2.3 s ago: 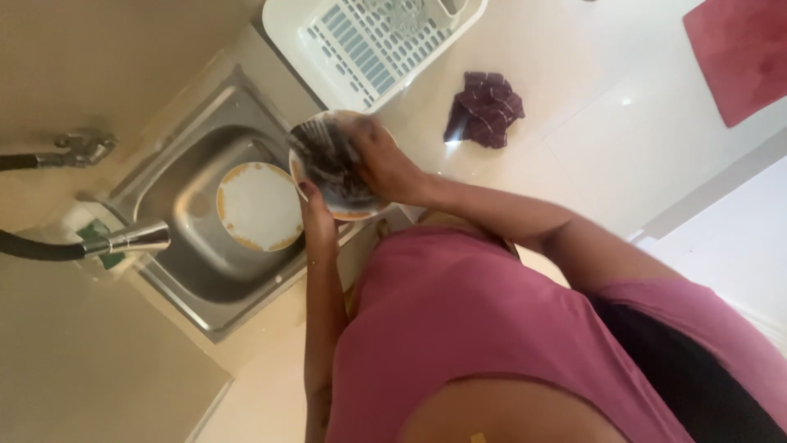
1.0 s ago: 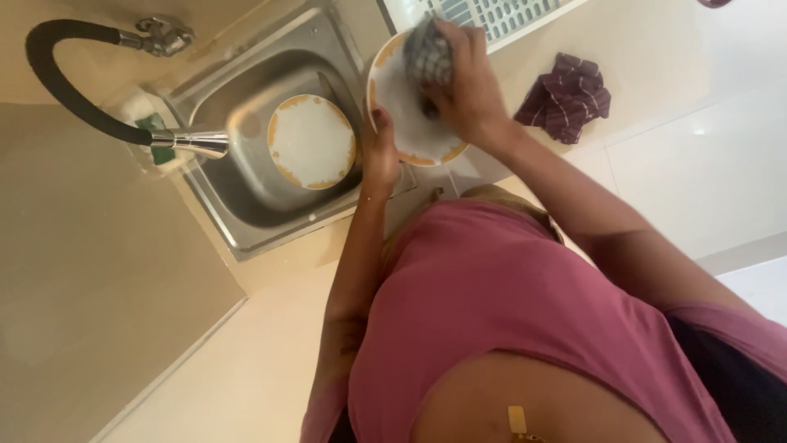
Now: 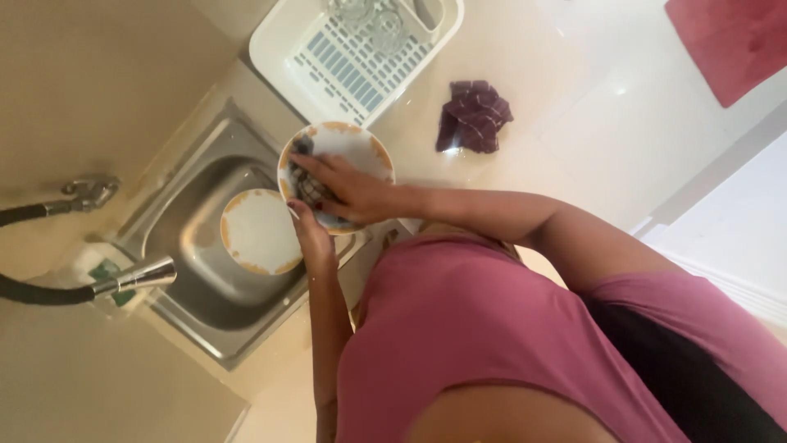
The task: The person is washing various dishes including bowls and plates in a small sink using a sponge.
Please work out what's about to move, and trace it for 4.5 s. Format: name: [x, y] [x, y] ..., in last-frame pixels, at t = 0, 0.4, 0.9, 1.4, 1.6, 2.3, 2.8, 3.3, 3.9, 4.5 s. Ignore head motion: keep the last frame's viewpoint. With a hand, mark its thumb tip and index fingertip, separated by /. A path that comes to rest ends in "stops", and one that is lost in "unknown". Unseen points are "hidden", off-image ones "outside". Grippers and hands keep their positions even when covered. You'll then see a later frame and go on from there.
small white bowl with orange rim: [336, 176] [330, 177] [329, 183] [331, 180] [327, 179] [351, 198] [327, 186] [322, 180] [331, 198] [344, 184]
grey checkered cloth: [310, 178] [327, 206] [321, 194] [310, 180] [305, 190] [303, 174] [325, 221] [361, 114] [255, 201] [260, 154]
left hand: [286, 202]/[292, 189] [279, 203]/[290, 188] [279, 203]/[290, 189] [282, 199]/[293, 185] [280, 201]/[291, 186] [302, 217]/[306, 206] [271, 205]/[302, 193] [273, 212]/[289, 192] [299, 204]/[289, 196] [268, 190]/[292, 178]
right hand: [319, 207]/[293, 156] [324, 207]/[301, 184] [331, 219]/[298, 181] [318, 207]/[297, 156] [313, 209]/[293, 166] [321, 183]/[294, 189] [339, 234]/[316, 208] [351, 119]/[354, 111] [277, 202]/[251, 196] [275, 165]/[267, 156]

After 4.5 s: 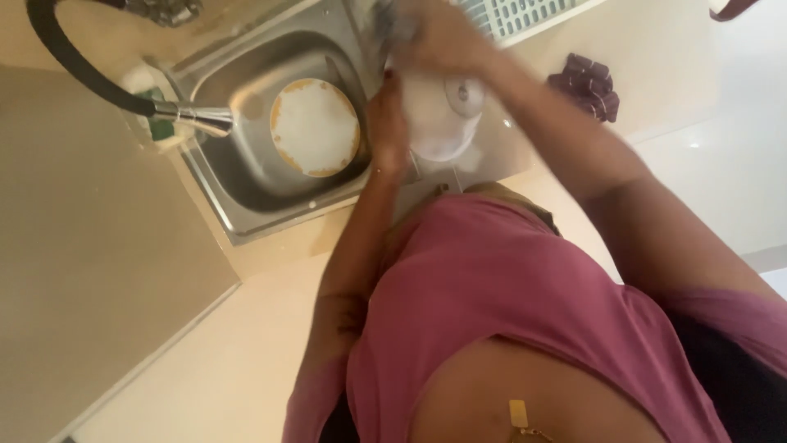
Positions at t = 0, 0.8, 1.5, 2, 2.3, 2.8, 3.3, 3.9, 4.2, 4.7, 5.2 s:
small white bowl with orange rim: [439, 108] [468, 8] hidden hidden hidden hidden [460, 3] [457, 25] [429, 6] stops
white plate with orange rim: [315, 127] [315, 127] [315, 127] [315, 127] [315, 127] [315, 127] [315, 127] [315, 127] [315, 127] [309, 142] [307, 138]
grey checkered cloth: [393, 25] [524, 119] [517, 107] [507, 110] [510, 115] [498, 118] [509, 123] [499, 127] [490, 128] [499, 111] [474, 98]
left hand: [368, 70]/[391, 73] outside outside outside [436, 2]/[453, 2] outside [451, 24]/[453, 23] [442, 19]/[442, 35] [440, 38]/[439, 34] [323, 165]/[280, 162] [350, 147]/[326, 118]
right hand: [401, 45]/[397, 32] [528, 129]/[531, 118] [519, 114]/[522, 110] [508, 116]/[509, 110] [511, 118]/[514, 113] [504, 120]/[506, 113] [513, 124]/[515, 116] [506, 127]/[505, 117] [494, 124]/[491, 115] [499, 123]/[505, 96] [414, 151]/[406, 126]

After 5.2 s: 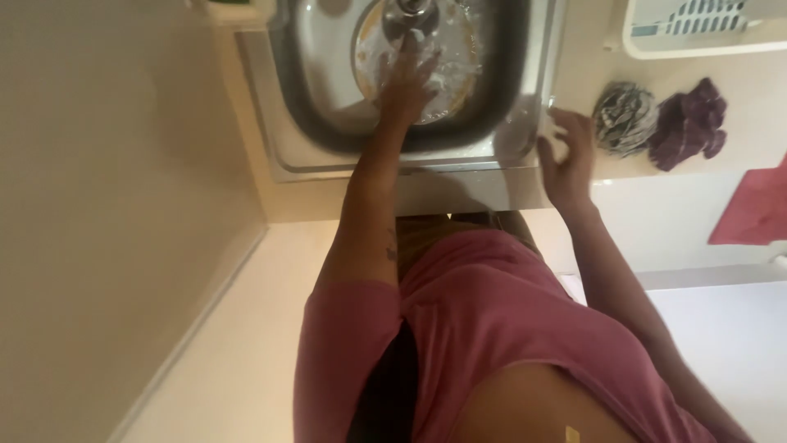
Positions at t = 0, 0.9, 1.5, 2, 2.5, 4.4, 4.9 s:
white plate with orange rim: [417, 59] [417, 63] [433, 29] [444, 3] [435, 7] [388, 24] [411, 27]
left hand: [442, 89]/[437, 44] [388, 69]/[369, 43] [398, 41]/[375, 10] [406, 20]/outside [372, 8]/[373, 9] outside/[351, 3] [352, 2]/[372, 23]
right hand: [539, 138]/[550, 108] [462, 97]/[464, 74] unknown

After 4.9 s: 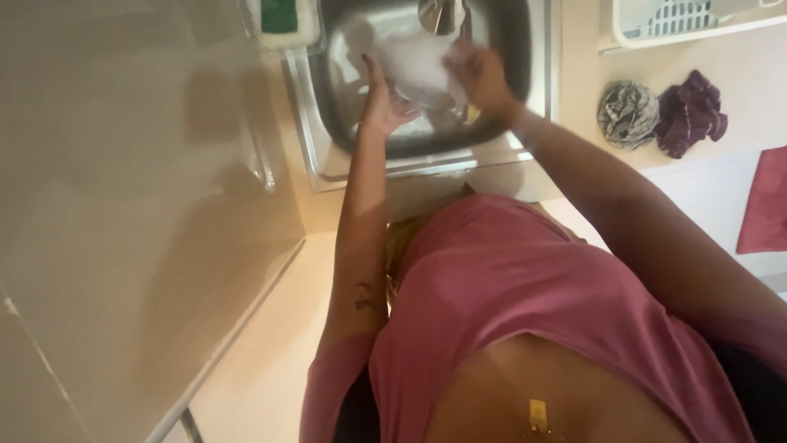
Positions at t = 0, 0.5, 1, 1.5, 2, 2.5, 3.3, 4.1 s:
white plate with orange rim: [421, 70] [406, 89] [403, 89] [392, 96] [340, 99] [351, 64] [405, 74] [445, 104]
green and yellow sponge: [278, 15] [278, 15] [278, 15] [278, 15] [218, 38] outside [423, 79] [465, 109]
left hand: [368, 60]/[386, 75] [389, 106]/[367, 76] [394, 115]/[365, 90] [375, 109]/[339, 78] [331, 124]/[298, 102] [333, 99]/[300, 70] [361, 96]/[367, 90] [320, 13]/[320, 6]

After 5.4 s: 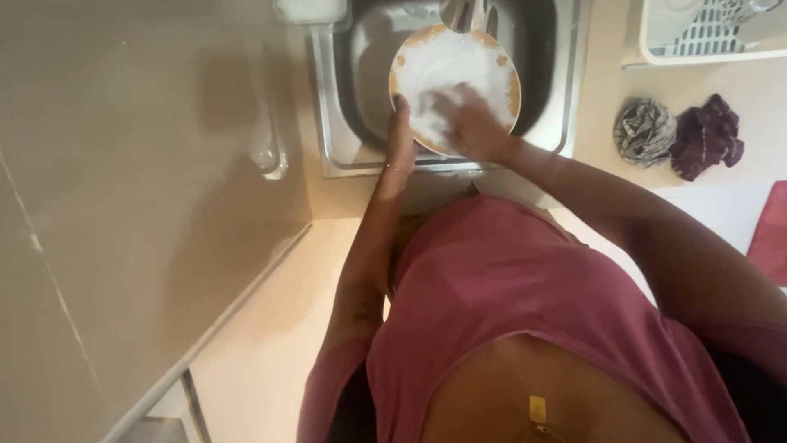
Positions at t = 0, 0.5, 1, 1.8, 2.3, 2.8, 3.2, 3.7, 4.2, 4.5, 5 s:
white plate with orange rim: [455, 90] [467, 93] [458, 79] [458, 76] [433, 75] [450, 87] [450, 80] [452, 84] [452, 81] [456, 85] [442, 70]
green and yellow sponge: [443, 113] [480, 48] [485, 63] [499, 79] [532, 27] [466, 51] [501, 39] [483, 32] [499, 43] [416, 56] [499, 34]
left hand: [399, 96]/[412, 91] [405, 88]/[421, 90] [392, 70]/[413, 71] [406, 53]/[407, 61] [389, 66]/[394, 80] [415, 80]/[421, 90] [398, 65]/[402, 69] [407, 66]/[418, 83] [393, 68]/[398, 69] [402, 69]/[405, 64] [380, 71]/[384, 58]
right hand: [448, 117]/[437, 88] [445, 73]/[439, 45] [444, 87]/[442, 49] [472, 88]/[471, 76] [496, 50]/[500, 32] [451, 60]/[465, 46] [486, 61]/[499, 38] [464, 44]/[483, 31] [492, 49]/[495, 51] [432, 87]/[435, 77] [481, 46]/[504, 23]

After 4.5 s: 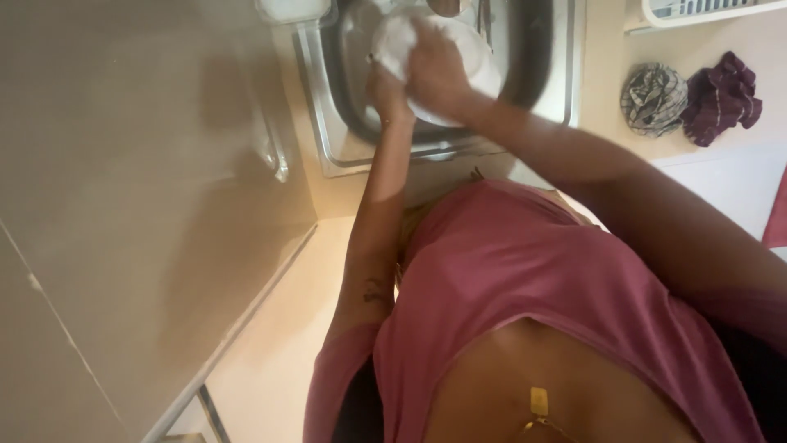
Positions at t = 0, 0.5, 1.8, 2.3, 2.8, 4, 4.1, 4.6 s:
white plate with orange rim: [443, 70] [426, 56] [415, 105] [432, 91] [459, 64] [461, 62] [458, 62] [484, 78]
green and yellow sponge: [397, 44] [483, 10] [328, 9] stops
left hand: [385, 59]/[388, 54] [363, 64]/[367, 50] [368, 105]/[378, 103] [388, 85]/[388, 76] [415, 45]/[420, 44] [395, 62]/[396, 54] [393, 73]/[398, 59] [474, 30]/[458, 11]
right hand: [416, 75]/[419, 64] [463, 26]/outside outside unknown

